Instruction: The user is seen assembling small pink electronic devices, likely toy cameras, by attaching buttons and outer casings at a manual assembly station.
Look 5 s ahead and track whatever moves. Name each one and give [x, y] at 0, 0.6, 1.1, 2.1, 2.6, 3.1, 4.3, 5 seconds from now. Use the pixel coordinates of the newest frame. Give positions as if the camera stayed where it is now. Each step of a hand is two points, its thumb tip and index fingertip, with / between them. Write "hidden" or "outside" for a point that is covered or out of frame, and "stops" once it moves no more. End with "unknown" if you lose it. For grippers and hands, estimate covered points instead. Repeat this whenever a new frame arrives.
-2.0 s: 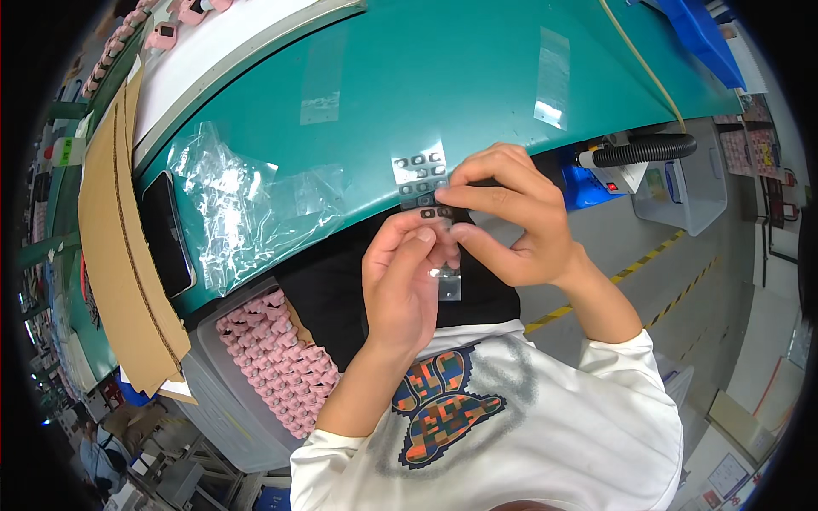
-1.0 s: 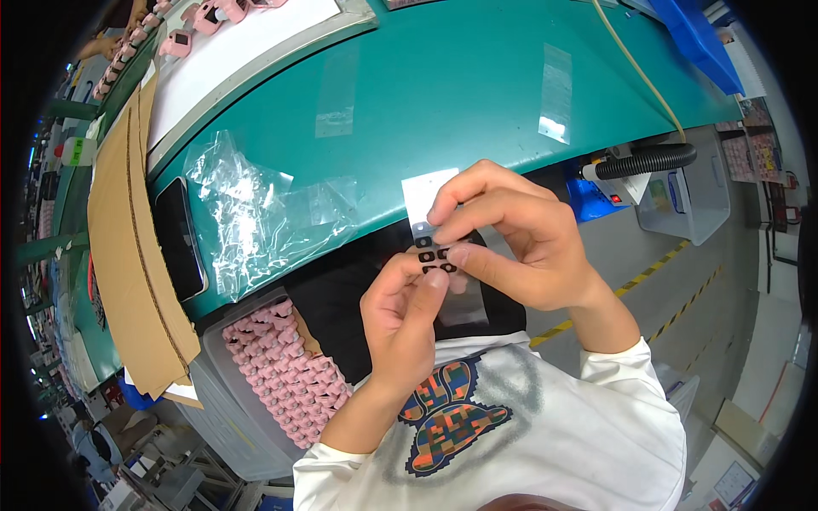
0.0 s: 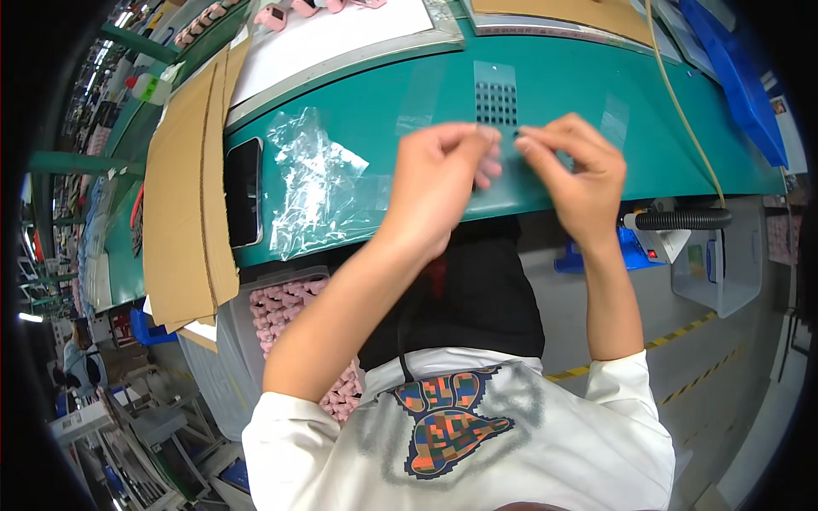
clear sheet of black stickers: [496, 125] [464, 118] stops
pink toy camera: hidden hidden hidden [335, 343] [318, 328] [439, 400] [587, 249] [587, 247]
small black sticker: [518, 134] hidden hidden hidden hidden hidden [678, 313] [660, 303]
left hand: [487, 138]/[497, 144] [237, 342]/[245, 336] [351, 349]/[345, 349] [331, 346]/[332, 335] [301, 339]/[307, 314] [443, 398]/[459, 385] [591, 231]/[595, 239] [589, 222]/[598, 242]
right hand: [523, 151]/[521, 138] [562, 126]/[560, 120] [621, 150]/[618, 142] [610, 176]/[607, 166] [620, 205]/[613, 194] [618, 226]/[612, 217] [669, 316]/[680, 308] [653, 307]/[662, 299]

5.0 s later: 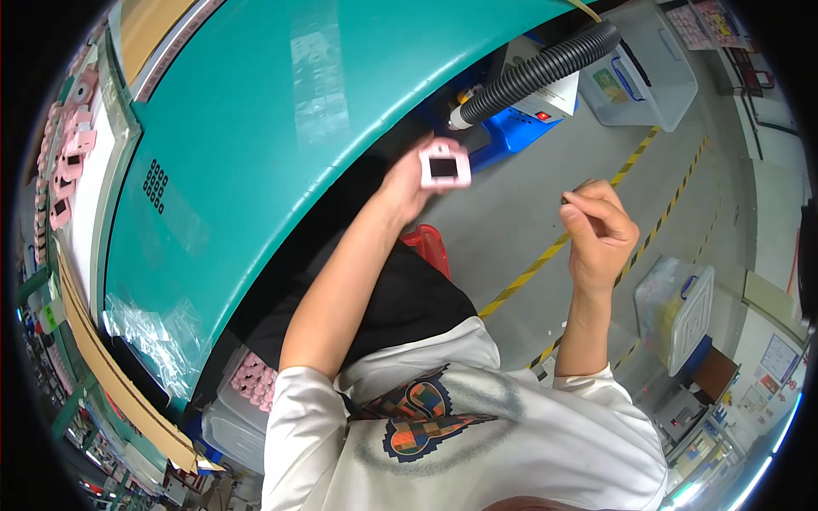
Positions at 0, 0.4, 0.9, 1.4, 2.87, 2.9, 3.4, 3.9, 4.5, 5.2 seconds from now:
clear sheet of black stickers: [173, 211] [173, 211] [173, 211] [173, 211] [173, 211] [173, 211] [173, 211] [173, 211] [178, 216] [254, 291]
pink toy camera: [445, 166] [403, 323] [367, 399] [356, 403] [338, 401] [338, 401] [314, 412] [81, 306] [51, 204] [42, 247]
small black sticker: [564, 199] [430, 294] [392, 361] [377, 367] [359, 369] [359, 369] [339, 363] hidden hidden hidden
left hand: [429, 137]/[456, 150] [390, 303]/[439, 259] [365, 377]/[409, 310] [383, 375]/[396, 317] [374, 373]/[379, 334] [375, 373]/[379, 333] [341, 375]/[350, 340] [75, 278]/[80, 256] [55, 210]/[57, 199] [265, 307]/[266, 286]
right hand: [557, 208]/[562, 195] [449, 292]/[443, 291] [415, 356]/[405, 367] [409, 364]/[402, 376] [393, 360]/[360, 372] [393, 359]/[360, 371] [372, 341]/[337, 349] [220, 205]/[196, 176] [206, 224]/[177, 198] [274, 300]/[249, 299]

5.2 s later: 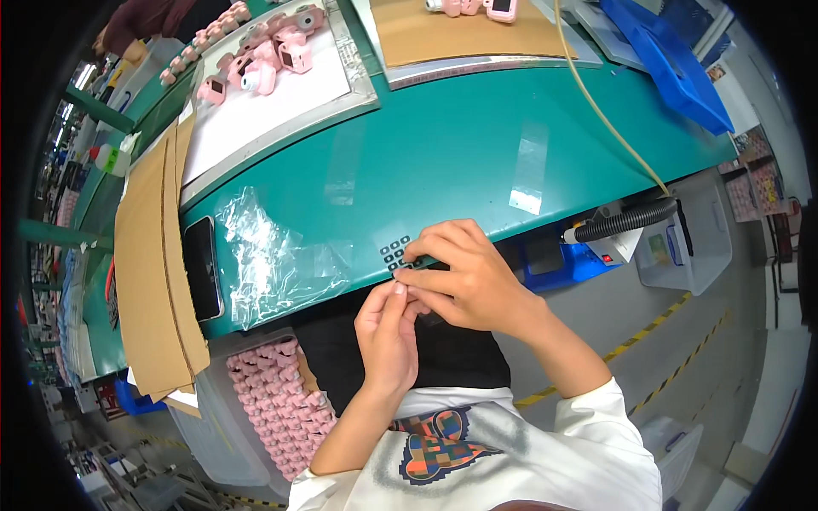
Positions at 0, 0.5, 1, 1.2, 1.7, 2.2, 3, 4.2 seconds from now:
clear sheet of black stickers: [408, 272] [421, 272] [413, 187] [424, 176] stops
pink toy camera: hidden hidden hidden hidden hidden [313, 390] [450, 341] [520, 325]
small black sticker: hidden [413, 266] [432, 199] [467, 166] hidden hidden hidden [541, 301]
left hand: [403, 289]/[413, 275] [405, 278]/[422, 274] [403, 193]/[411, 202] [370, 182]/[358, 171] [315, 410]/[315, 410] [318, 376]/[315, 391] [445, 345]/[455, 322] [519, 294]/[538, 302]
right hand: [425, 285]/[410, 272] [428, 276]/[419, 273] [444, 210]/[440, 203] [473, 176]/[471, 172] [506, 161]/[501, 156] [514, 164]/[510, 161] [624, 272]/[628, 260] [552, 308]/[553, 302]

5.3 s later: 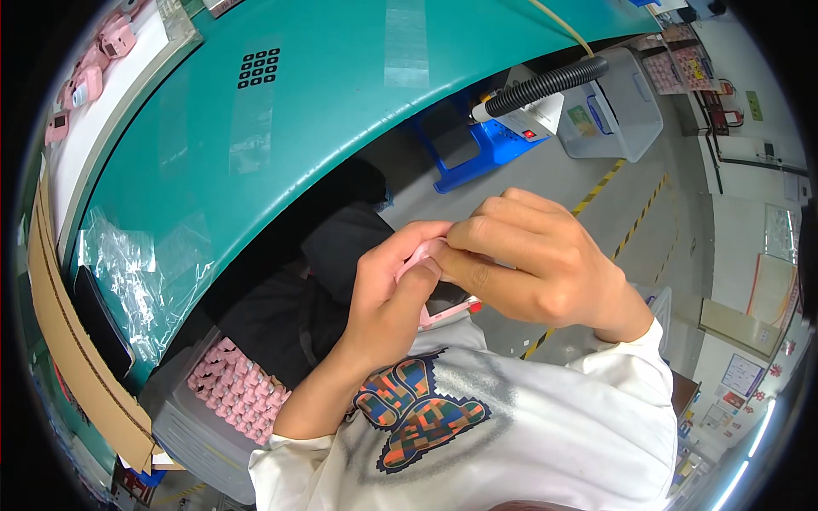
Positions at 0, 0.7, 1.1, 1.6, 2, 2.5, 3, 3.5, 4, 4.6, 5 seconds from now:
clear sheet of black stickers: [256, 101] [256, 101] [256, 101] [257, 158] [272, 227] [299, 250] [317, 225] [319, 212] [324, 210] [244, 149] [208, 121]
pink toy camera: [437, 286] [414, 296] [87, 112] [128, 49] stops
small black sticker: hidden hidden hidden hidden hidden hidden hidden [329, 208] [335, 204] [378, 167] [355, 206]
left hand: [430, 273]/[460, 229] [387, 304]/[405, 251] [79, 99]/[89, 98] [202, 210]/[203, 217] [278, 242]/[289, 218] [278, 249]/[301, 230] [301, 221]/[330, 209] [304, 210]/[327, 193] [303, 206]/[330, 191] [198, 95]/[202, 125] [240, 424]/[243, 423]
right hand: [457, 259]/[450, 255] [438, 257]/[415, 244] [285, 104]/[278, 61] [293, 161]/[275, 123] [309, 223]/[286, 208] [322, 234]/[309, 237] [346, 222]/[328, 223] [345, 212]/[334, 200] [348, 215]/[342, 200] [379, 184]/[378, 163] [355, 254]/[345, 245]

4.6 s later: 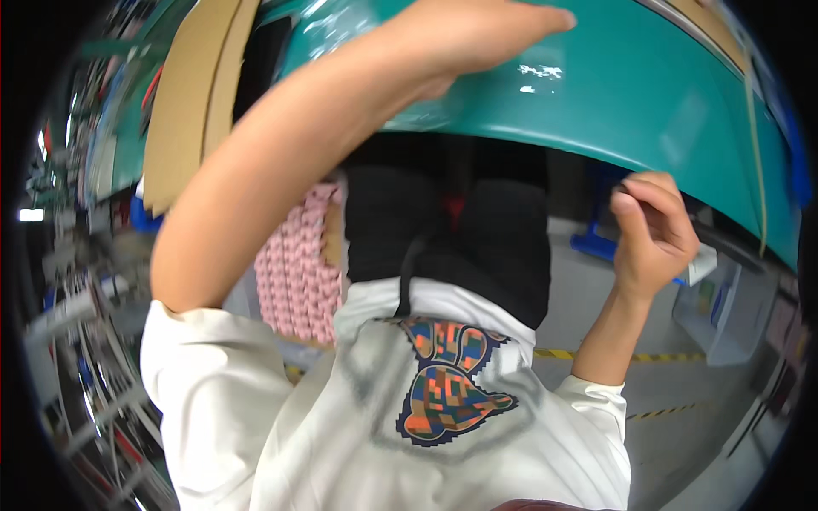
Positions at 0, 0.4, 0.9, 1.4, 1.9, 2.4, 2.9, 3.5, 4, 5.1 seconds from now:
clear sheet of black stickers: [549, 85] [529, 40] stops
pink toy camera: hidden hidden hidden [315, 224] [439, 225] [615, 214] [615, 221] [599, 298] [596, 309] [580, 301]
small black sticker: [619, 189] [580, 195] [534, 204] [492, 212] [557, 268] [632, 322] [631, 310] [623, 289] hidden hidden
left hand: [551, 18]/[518, 34] [294, 251]/[296, 253] [364, 201]/[363, 200] [312, 231]/[313, 223] [432, 230]/[449, 199] [623, 199]/[624, 204] [626, 202]/[626, 220] [601, 284]/[623, 287] [600, 299]/[627, 306] [577, 282]/[607, 283]
right hand: [606, 199]/[624, 187] [549, 224]/[555, 211] [510, 216]/[512, 204] [489, 224]/[490, 207] [549, 278]/[561, 266] [623, 325]/[635, 321] [625, 314]/[635, 310] [623, 300]/[630, 294] [611, 311]/[621, 303] [607, 304]/[609, 298]

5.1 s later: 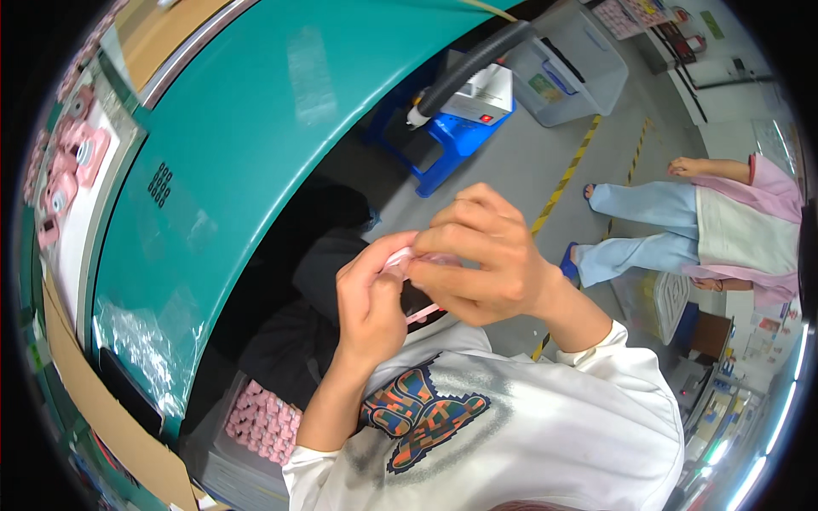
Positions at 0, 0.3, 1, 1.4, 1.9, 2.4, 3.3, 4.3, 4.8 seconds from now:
pink toy camera: [417, 284] [395, 284] [106, 305] [65, 209] hidden hidden hidden hidden hidden
pink toy camera: hidden hidden hidden hidden hidden [332, 418] [328, 418] [408, 162] [422, 149]
left hand: [395, 279]/[419, 243] [370, 270]/[402, 243] [100, 320]/[88, 281] [54, 222]/[49, 215] [259, 491]/[248, 486] [332, 416]/[335, 421] [329, 419]/[335, 425] [407, 159]/[404, 157] [416, 148]/[414, 147]
right hand: [425, 269]/[415, 269] [412, 280]/[416, 272] [315, 263]/[282, 242] [265, 219]/[233, 197] [205, 204]/[178, 195] [235, 215]/[215, 207] [236, 218]/[215, 211] [222, 263]/[223, 259] [223, 265]/[223, 263]

